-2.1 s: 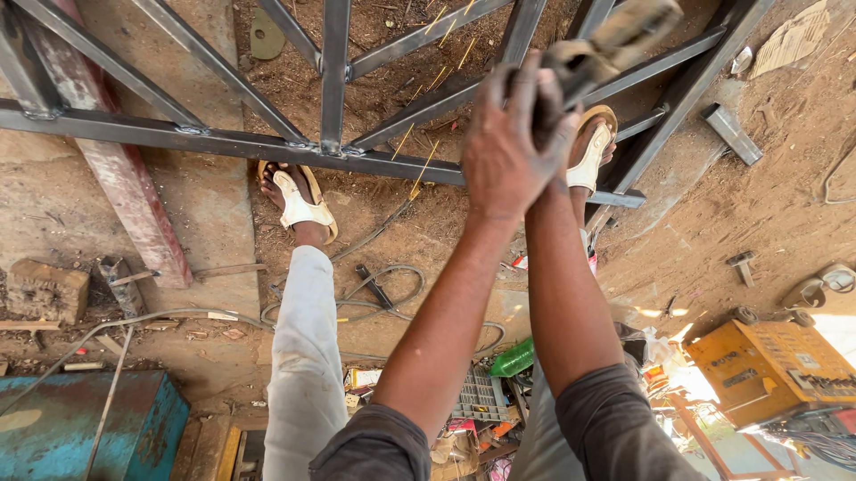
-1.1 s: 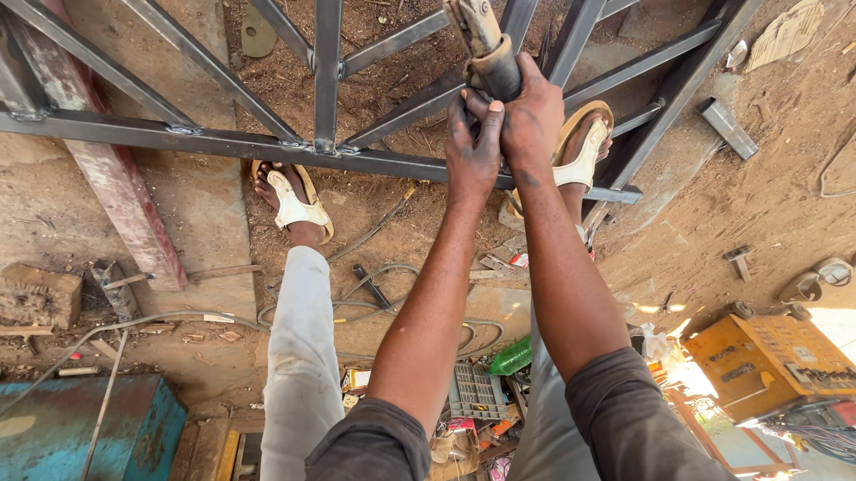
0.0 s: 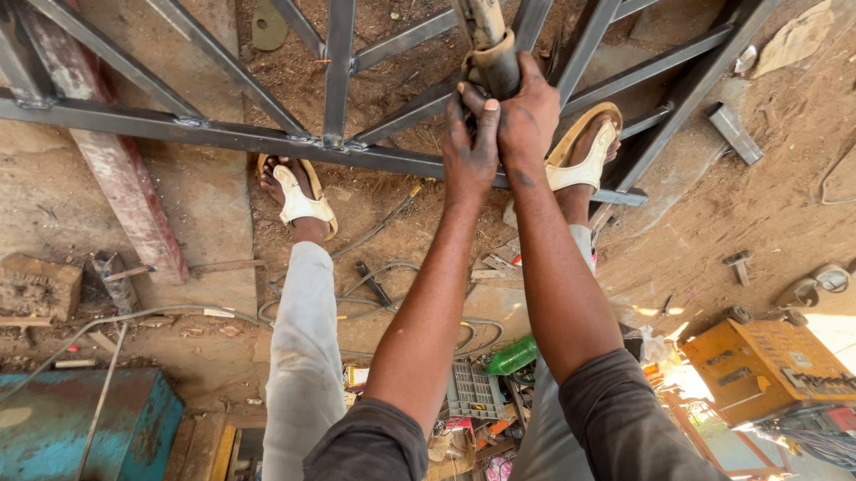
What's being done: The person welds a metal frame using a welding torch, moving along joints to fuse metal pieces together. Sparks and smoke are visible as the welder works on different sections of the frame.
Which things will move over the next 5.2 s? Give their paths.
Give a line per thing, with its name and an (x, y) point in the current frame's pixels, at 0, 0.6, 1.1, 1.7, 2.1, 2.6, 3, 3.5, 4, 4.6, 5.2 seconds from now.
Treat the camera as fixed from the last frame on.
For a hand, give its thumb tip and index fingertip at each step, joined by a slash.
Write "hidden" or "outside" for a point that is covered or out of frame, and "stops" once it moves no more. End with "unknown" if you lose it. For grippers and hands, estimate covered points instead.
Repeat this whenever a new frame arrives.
welding electrode holder with black handle: (492, 53) (496, 46) (500, 43) (500, 37) (500, 37) (499, 37) (497, 38) (500, 87) (616, 233) (731, 218) (511, 276)
left hand: (493, 104)/(457, 86) (494, 96)/(459, 78) (499, 96)/(461, 72) (495, 90)/(460, 69) (497, 89)/(458, 69) (493, 89)/(456, 69) (493, 89)/(455, 70) (503, 135)/(474, 106) (556, 249)/(555, 223) (687, 261)/(673, 230) (508, 303)/(500, 281)
right hand: (462, 87)/(509, 59) (463, 78)/(511, 57) (465, 76)/(507, 54) (464, 69)/(511, 50) (465, 70)/(520, 38) (463, 70)/(516, 43) (462, 70)/(518, 40) (484, 98)/(516, 65) (563, 243)/(583, 222) (673, 246)/(697, 206) (524, 322)/(528, 274)

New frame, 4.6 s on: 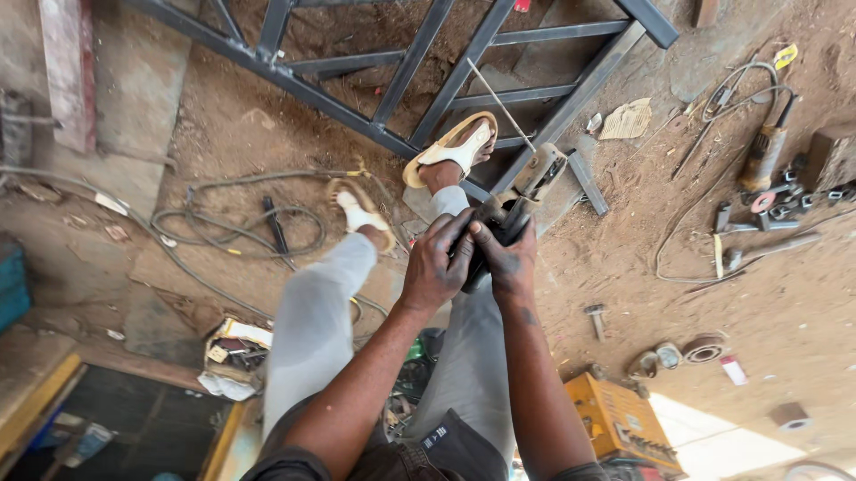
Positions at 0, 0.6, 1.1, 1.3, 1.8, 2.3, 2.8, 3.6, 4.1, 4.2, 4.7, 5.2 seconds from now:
welding electrode holder with black handle: (512, 210) (366, 233) (334, 214) (339, 209) (358, 191) (366, 178) (370, 176) stops
left hand: (470, 229)/(470, 206) (362, 260)/(363, 243) (367, 237)/(338, 216) (368, 227)/(337, 210) (388, 209)/(351, 196) (395, 197)/(358, 186) (401, 194)/(366, 184) (400, 193)/(366, 185) (406, 191)/(371, 182) (409, 189)/(369, 181) (400, 193)/(365, 185) (408, 191)/(370, 182)
right hand: (473, 223)/(502, 203) (361, 271)/(377, 231) (353, 231)/(351, 217) (353, 228)/(354, 215) (373, 231)/(389, 207) (381, 217)/(398, 198) (382, 213)/(394, 194) (389, 212)/(403, 191) (391, 210)/(399, 190) (391, 210)/(398, 191) (388, 214)/(404, 191) (394, 211)/(404, 189)

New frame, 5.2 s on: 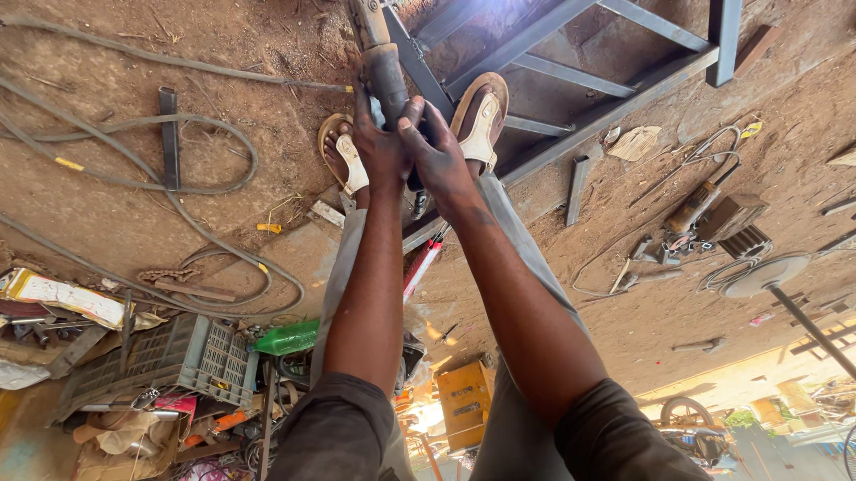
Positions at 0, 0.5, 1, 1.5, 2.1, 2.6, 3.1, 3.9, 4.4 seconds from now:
left hand: (423, 100)/(357, 73) (422, 102)/(357, 76) (414, 105)/(352, 84) (424, 105)/(362, 81) (412, 110)/(353, 86) (419, 109)/(358, 87) (428, 107)/(366, 86) stops

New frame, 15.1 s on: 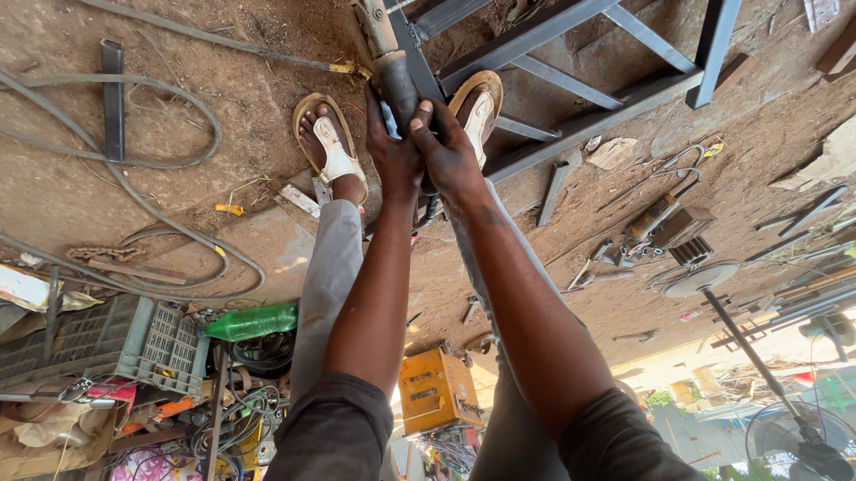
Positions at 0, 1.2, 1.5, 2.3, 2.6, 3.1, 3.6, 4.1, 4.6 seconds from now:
welding electrode holder with black handle: (391, 65) (390, 65) (393, 69) (391, 68) (386, 70) (377, 68) (341, 108) (333, 111) (609, 68)
left hand: (428, 105)/(371, 83) (427, 106)/(372, 84) (428, 107)/(371, 85) (429, 110)/(369, 88) (424, 109)/(382, 86) (417, 108)/(361, 85) (386, 143)/(309, 117) (380, 152)/(300, 109) (601, 144)/(564, 57)
right hand: (415, 120)/(421, 97) (414, 120)/(421, 100) (416, 121)/(422, 100) (414, 122)/(420, 102) (412, 125)/(418, 103) (404, 124)/(412, 102) (350, 149)/(360, 125) (330, 165)/(352, 124) (552, 145)/(584, 65)

